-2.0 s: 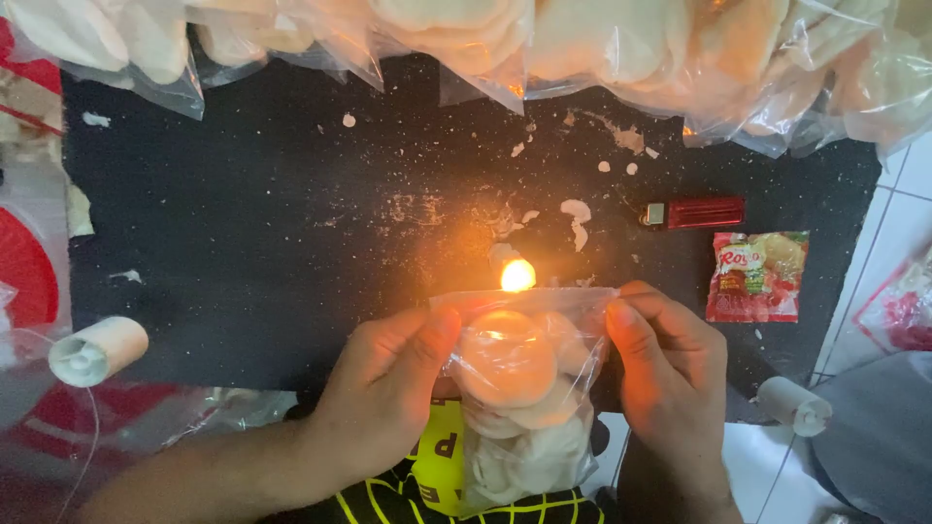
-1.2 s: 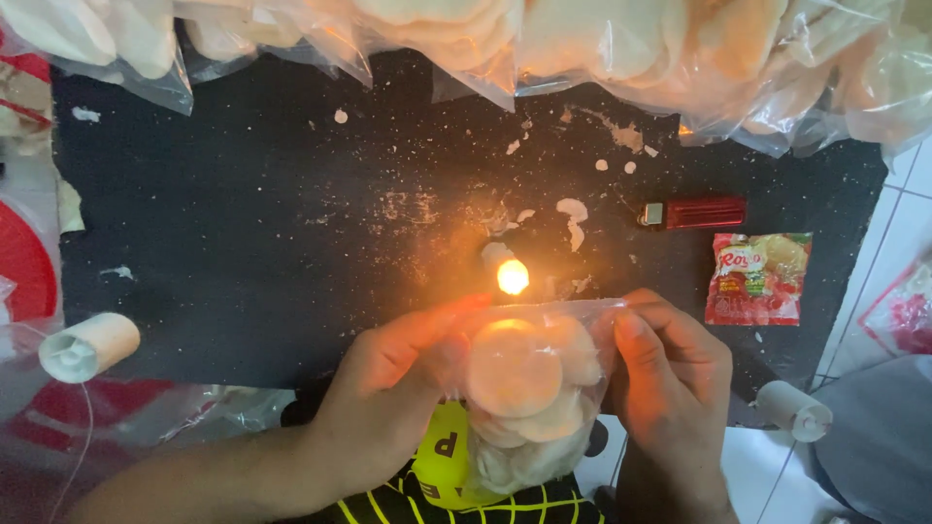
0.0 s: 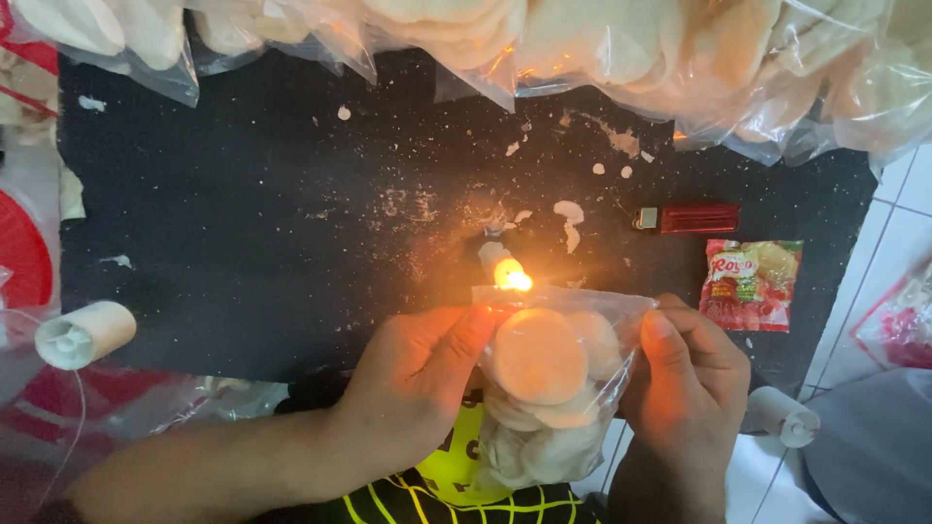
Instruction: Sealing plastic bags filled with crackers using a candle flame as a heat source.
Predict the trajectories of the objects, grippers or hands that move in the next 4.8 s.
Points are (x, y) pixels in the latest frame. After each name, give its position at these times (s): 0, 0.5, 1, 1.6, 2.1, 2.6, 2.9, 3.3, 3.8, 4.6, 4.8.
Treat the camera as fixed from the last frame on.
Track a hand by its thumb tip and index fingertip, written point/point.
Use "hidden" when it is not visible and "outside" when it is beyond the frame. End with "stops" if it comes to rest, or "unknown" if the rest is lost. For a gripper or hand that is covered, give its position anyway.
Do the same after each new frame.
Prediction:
clear plastic bag of crackers: (553, 386) (575, 393) (577, 390) (538, 389) (517, 390) (469, 388) (448, 389) (428, 413) outside outside outside
left hand: (487, 314)/(534, 331) (515, 313)/(519, 370) (518, 309)/(514, 372) (472, 320)/(525, 322) (448, 324)/(504, 318) (388, 331)/(433, 362) (366, 337)/(418, 335) (334, 356)/(387, 360) outside/(371, 502) outside outside
right hand: (649, 322)/(626, 338) (679, 334)/(657, 344) (674, 333)/(656, 351) (634, 327)/(609, 334) (613, 322)/(586, 336) (572, 312)/(540, 340) (544, 300)/(526, 337) (529, 328)/(512, 366) outside outside outside

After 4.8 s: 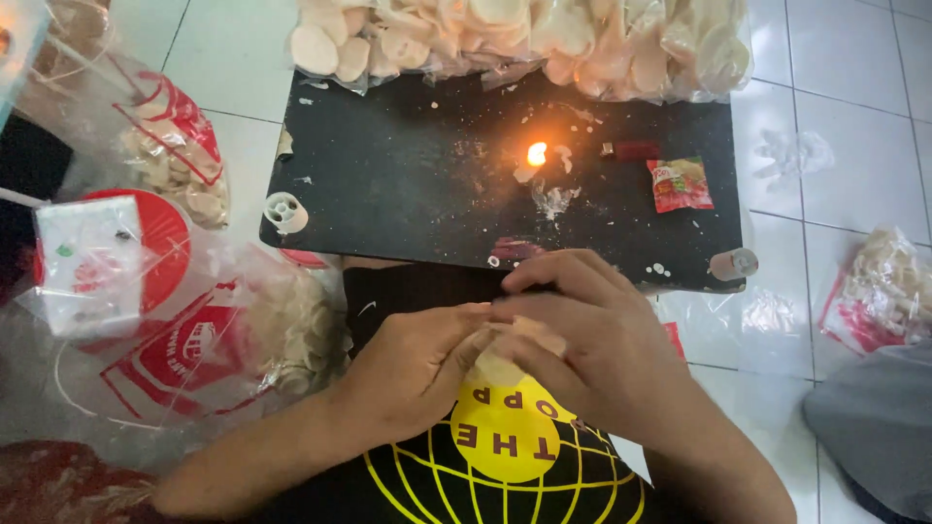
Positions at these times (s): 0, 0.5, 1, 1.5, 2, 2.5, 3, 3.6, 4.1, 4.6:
clear plastic bag of crackers: (502, 354) (510, 348) (511, 328) (514, 305) (519, 308) (525, 284) (520, 234) (523, 232) (521, 234) (505, 228)
left hand: (489, 338)/(514, 316) (497, 347)/(508, 304) (515, 337)/(530, 289) (512, 324)/(523, 272) (513, 285)/(537, 278) (519, 233)/(537, 240) (505, 166)/(513, 209) (509, 159)/(518, 195) (502, 162)/(522, 192) (468, 180)/(495, 191)
right hand: (501, 337)/(488, 309) (510, 314)/(501, 315) (527, 288)/(513, 288) (538, 279)/(539, 283) (539, 286)/(538, 285) (557, 230)/(555, 215) (571, 216)/(558, 227) (570, 203)/(563, 221) (565, 196)/(560, 214) (547, 178)/(539, 202)

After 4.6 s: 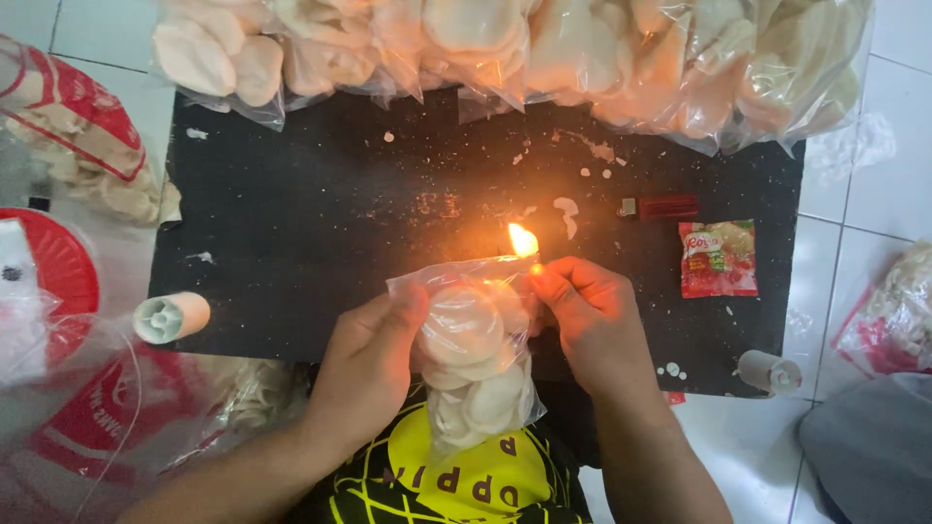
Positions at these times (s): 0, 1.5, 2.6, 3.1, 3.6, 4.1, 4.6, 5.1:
clear plastic bag of crackers: (472, 354) (494, 348) (536, 349) (560, 347) (588, 351) (583, 355) (555, 349) (514, 341)
left hand: (420, 291)/(463, 287) (443, 279)/(486, 271) (492, 275)/(535, 276) (519, 265)/(556, 291) (552, 266)/(584, 284) (540, 266)/(577, 276) (516, 266)/(539, 301) (465, 260)/(509, 272)
right hand: (538, 273)/(524, 306) (565, 276)/(545, 289) (614, 280)/(597, 298) (641, 287)/(624, 297) (675, 297)/(662, 314) (672, 299)/(655, 311) (638, 292)/(626, 314) (595, 277)/(581, 286)

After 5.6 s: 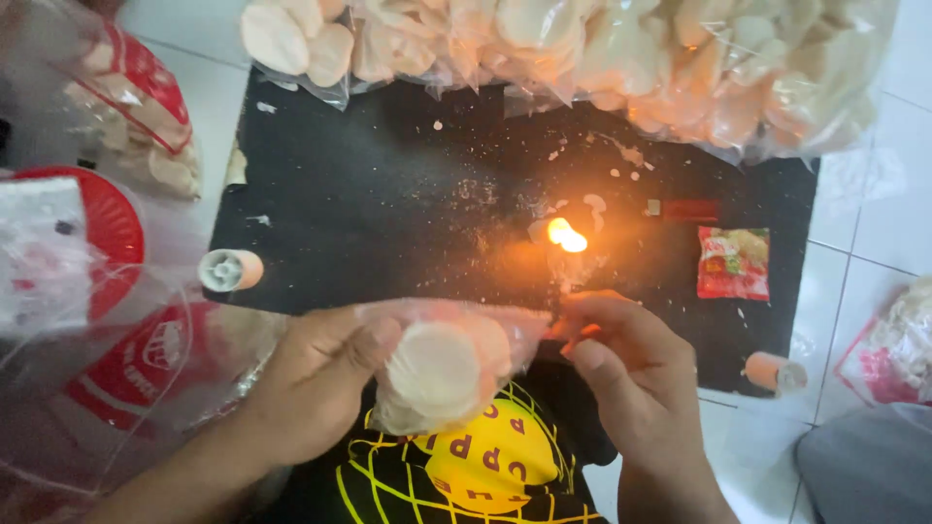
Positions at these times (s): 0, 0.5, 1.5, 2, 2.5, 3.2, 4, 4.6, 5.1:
clear plastic bag of crackers: (444, 364) outside (451, 498) (462, 485) (494, 381) (530, 336) (529, 350) (533, 344) (560, 333)
left hand: (392, 326)/(442, 317) outside/(457, 465) (430, 516)/(456, 448) (448, 501)/(468, 437) (490, 371)/(497, 326) (499, 284)/(489, 335) (507, 292)/(529, 308) (511, 284)/(535, 293) (536, 273)/(557, 276)
right hand: (579, 341)/(568, 308) outside/(474, 468) unknown

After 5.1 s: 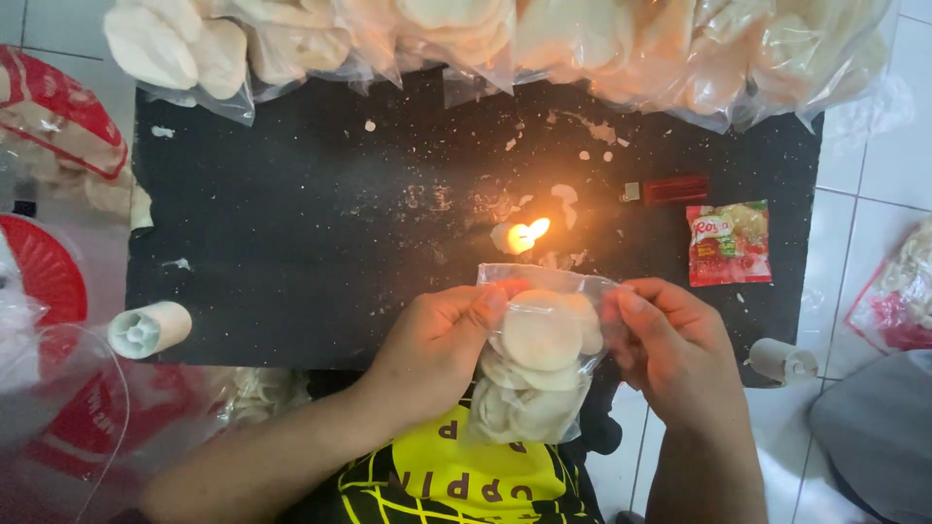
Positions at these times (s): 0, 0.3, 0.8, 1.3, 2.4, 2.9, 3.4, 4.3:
clear plastic bag of crackers: (540, 352) (547, 343) (550, 337) (532, 338) (477, 337) (458, 342) (495, 345) (528, 333)
left hand: (501, 295)/(530, 289) (497, 281)/(532, 278) (501, 276)/(540, 274) (478, 282)/(516, 271) (411, 294)/(458, 287) (386, 303)/(432, 290) (434, 300)/(480, 283) (468, 282)/(508, 275)
right hand: (627, 297)/(606, 304) (624, 278)/(612, 303) (629, 266)/(611, 286) (611, 267)/(595, 290) (555, 254)/(543, 288) (531, 257)/(535, 306) (575, 275)/(559, 293) (607, 265)/(595, 286)

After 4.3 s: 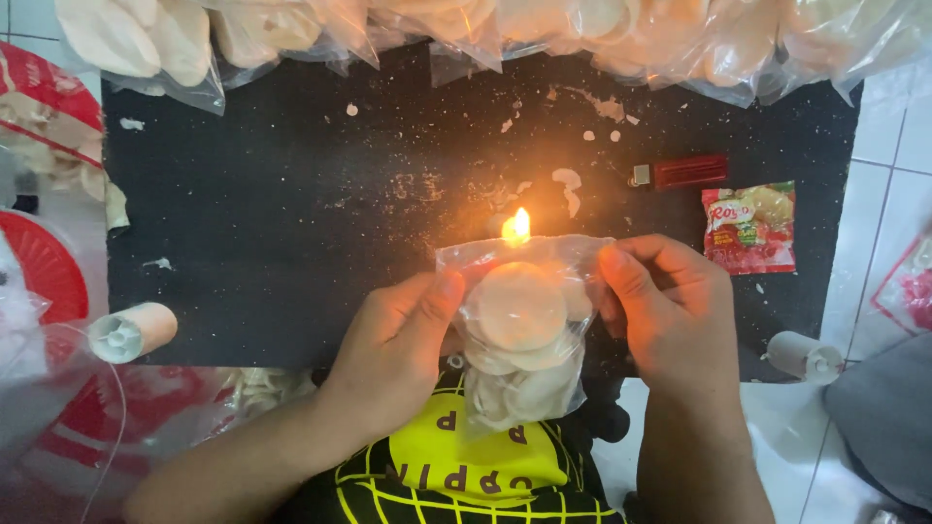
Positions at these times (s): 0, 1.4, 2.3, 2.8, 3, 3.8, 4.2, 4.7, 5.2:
clear plastic bag of crackers: (523, 332) (594, 338) (516, 332) (464, 341) (453, 343) (490, 460) outside outside (423, 490)
left hand: (454, 281)/(502, 269) (541, 267)/(582, 274) (450, 276)/(494, 262) (386, 293)/(440, 278) (373, 296)/(423, 280) (415, 461)/(473, 435) outside/(470, 492) outside/(462, 436) outside/(419, 410)
right hand: (610, 256)/(597, 279) (694, 273)/(681, 289) (604, 253)/(593, 277) (547, 249)/(539, 282) (529, 248)/(534, 293) (579, 415)/(569, 416) outside/(498, 516) outside/(507, 511) (532, 504)/(506, 484)

